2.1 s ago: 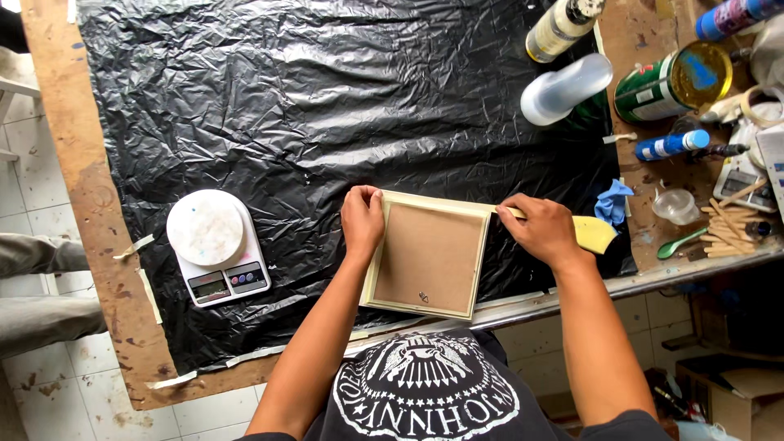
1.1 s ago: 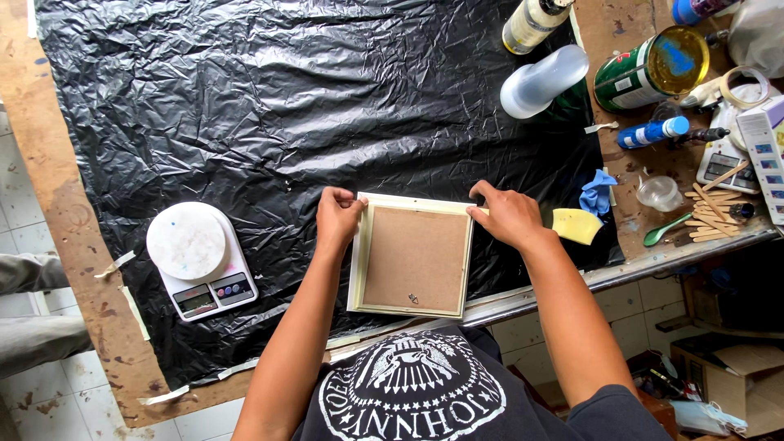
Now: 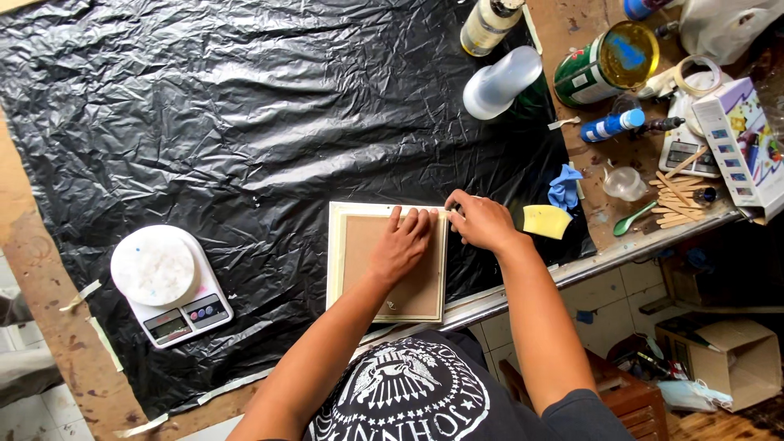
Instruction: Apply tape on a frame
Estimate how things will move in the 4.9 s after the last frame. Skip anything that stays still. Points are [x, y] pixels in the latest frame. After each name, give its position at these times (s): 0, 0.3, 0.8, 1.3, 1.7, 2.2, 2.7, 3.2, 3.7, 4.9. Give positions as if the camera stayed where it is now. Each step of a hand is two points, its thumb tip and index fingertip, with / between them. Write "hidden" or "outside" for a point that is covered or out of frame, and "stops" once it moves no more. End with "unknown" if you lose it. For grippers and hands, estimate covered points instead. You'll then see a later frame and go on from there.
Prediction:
square white picture frame with brown backing: [387, 262] [386, 262] [388, 263] [366, 270] [365, 272] [363, 271] [364, 272] [364, 271] [365, 272] [362, 263]
thin roll of masking tape: [464, 214] [465, 215] [474, 219] [491, 216] stops
left hand: [422, 234]/[433, 217] [425, 234]/[440, 217] [431, 231]/[440, 215] [381, 230]/[380, 223] [351, 231]/[346, 224] [311, 238]/[314, 231] [313, 237]/[312, 228] [315, 238]/[312, 228] [328, 237]/[329, 225] [306, 276]/[297, 272]
right hand: [451, 218]/[449, 210] [451, 216]/[450, 213] [452, 231]/[455, 227] [468, 231]/[472, 201] [392, 237]/[393, 216] [367, 234]/[366, 223] [354, 231]/[351, 225] [359, 229]/[356, 226] [356, 231]/[353, 221] [423, 252]/[428, 229]

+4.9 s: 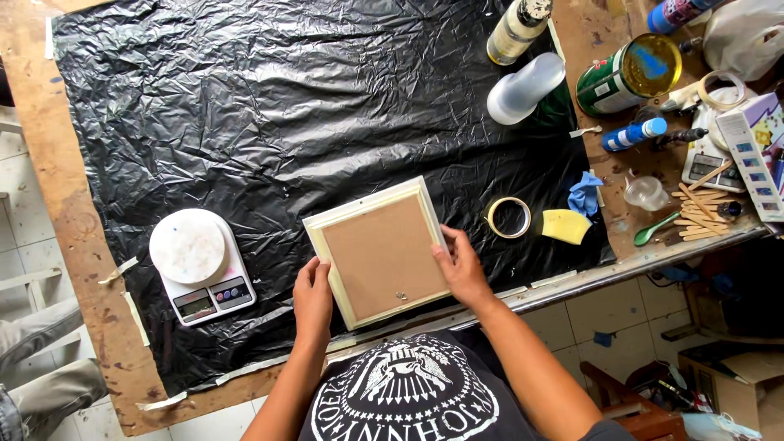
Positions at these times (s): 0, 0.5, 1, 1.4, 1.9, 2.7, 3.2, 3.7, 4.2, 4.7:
square white picture frame with brown backing: [379, 255] [405, 245] stops
thin roll of masking tape: [508, 217] [508, 217] [508, 217] [508, 217] [435, 258] [496, 200] [479, 200] [480, 199] hidden hidden
left hand: [325, 261]/[316, 259] [335, 277]/[377, 291] [340, 293]/[390, 316] [324, 268]/[333, 300] [418, 262]/[413, 239] [334, 189]/[332, 192] [346, 198]/[343, 201] stops
right hand: [439, 247]/[444, 226] [417, 204]/[410, 186] [406, 213]/[398, 190] [492, 247]/[500, 226] [439, 277]/[439, 271] [476, 198]/[486, 202] [463, 196]/[479, 200] stops

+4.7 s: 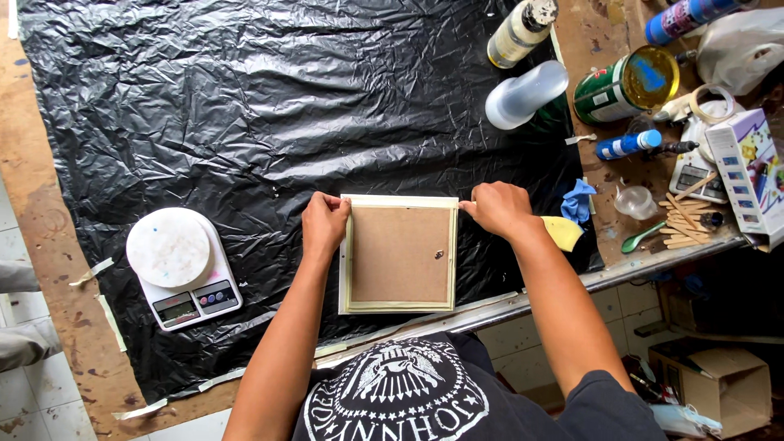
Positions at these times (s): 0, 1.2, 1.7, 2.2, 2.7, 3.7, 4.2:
thin roll of masking tape: hidden hidden [482, 209] [496, 218] [492, 221] [506, 224] [506, 224]
left hand: [345, 201]/[338, 205] [346, 203]/[346, 205] [459, 204]/[455, 204] [460, 203]/[455, 198] [407, 221]/[402, 209] [409, 216]/[401, 203] [410, 218]/[397, 201]
right hand: [465, 204]/[478, 209] [462, 204]/[463, 201] [465, 206]/[469, 203] [483, 209]/[483, 207] [482, 222]/[486, 212] [421, 218]/[432, 207] [410, 209]/[411, 207]

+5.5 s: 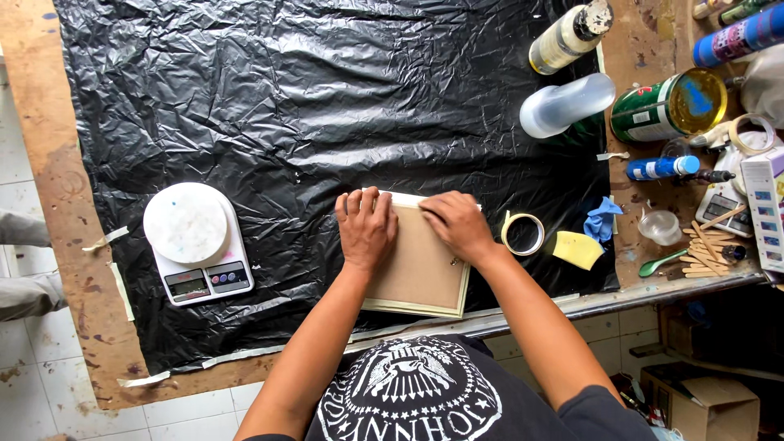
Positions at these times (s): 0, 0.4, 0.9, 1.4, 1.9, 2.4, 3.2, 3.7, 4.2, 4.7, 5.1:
left hand: [388, 209]/[387, 197] [383, 208]/[378, 194] [380, 214]/[370, 187] [384, 222]/[365, 192] [383, 222]/[363, 201] [379, 218]/[367, 195] [379, 218]/[367, 192] [377, 220]/[366, 193] [379, 218]/[368, 191] [378, 218]/[368, 190] [373, 216]/[366, 189]
right hand: [423, 214]/[421, 208] [432, 214]/[429, 205] [473, 219]/[479, 207] [468, 231]/[481, 213] [468, 230]/[481, 209] [474, 226]/[480, 212] [467, 277]/[476, 238] [465, 269]/[470, 251] stops

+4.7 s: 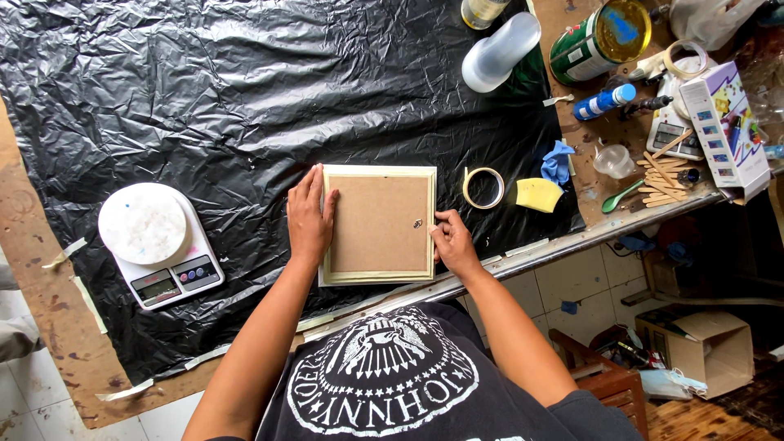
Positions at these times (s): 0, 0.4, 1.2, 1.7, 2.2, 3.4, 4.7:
left hand: [335, 191]/[320, 165] [330, 191]/[318, 165] [329, 228]/[318, 229] [324, 230]/[315, 237] [381, 187]/[382, 181] [318, 215]/[323, 214] [402, 276]/[342, 242]
right hand: [433, 227]/[433, 217] [433, 228]/[435, 219] [431, 230]/[436, 219] [426, 228]/[433, 216] [428, 231]/[437, 241] [443, 230]/[434, 218] [418, 236]/[419, 222]

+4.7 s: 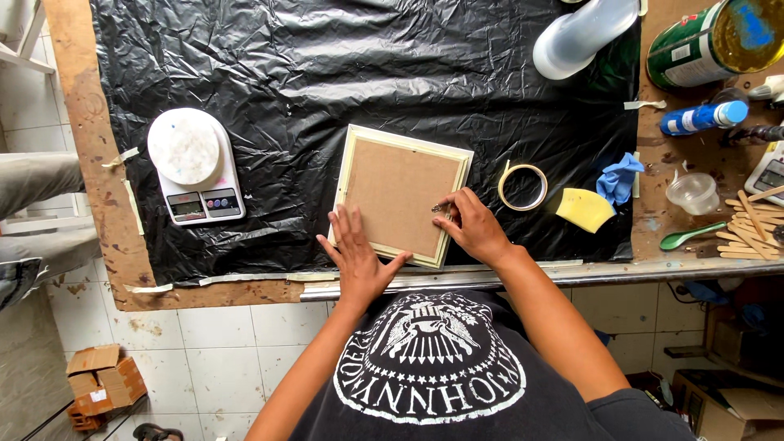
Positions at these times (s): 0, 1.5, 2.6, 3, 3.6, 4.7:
left hand: [410, 255]/[356, 206] [371, 237]/[334, 201] [366, 252]/[336, 195] [380, 252]/[336, 193] [380, 252]/[338, 194] [336, 224]/[330, 201]
right hand: [437, 219]/[442, 205] [385, 273]/[374, 250] [427, 262]/[442, 220] [439, 241]/[451, 232] [446, 231]/[444, 236] [460, 173]/[464, 151]

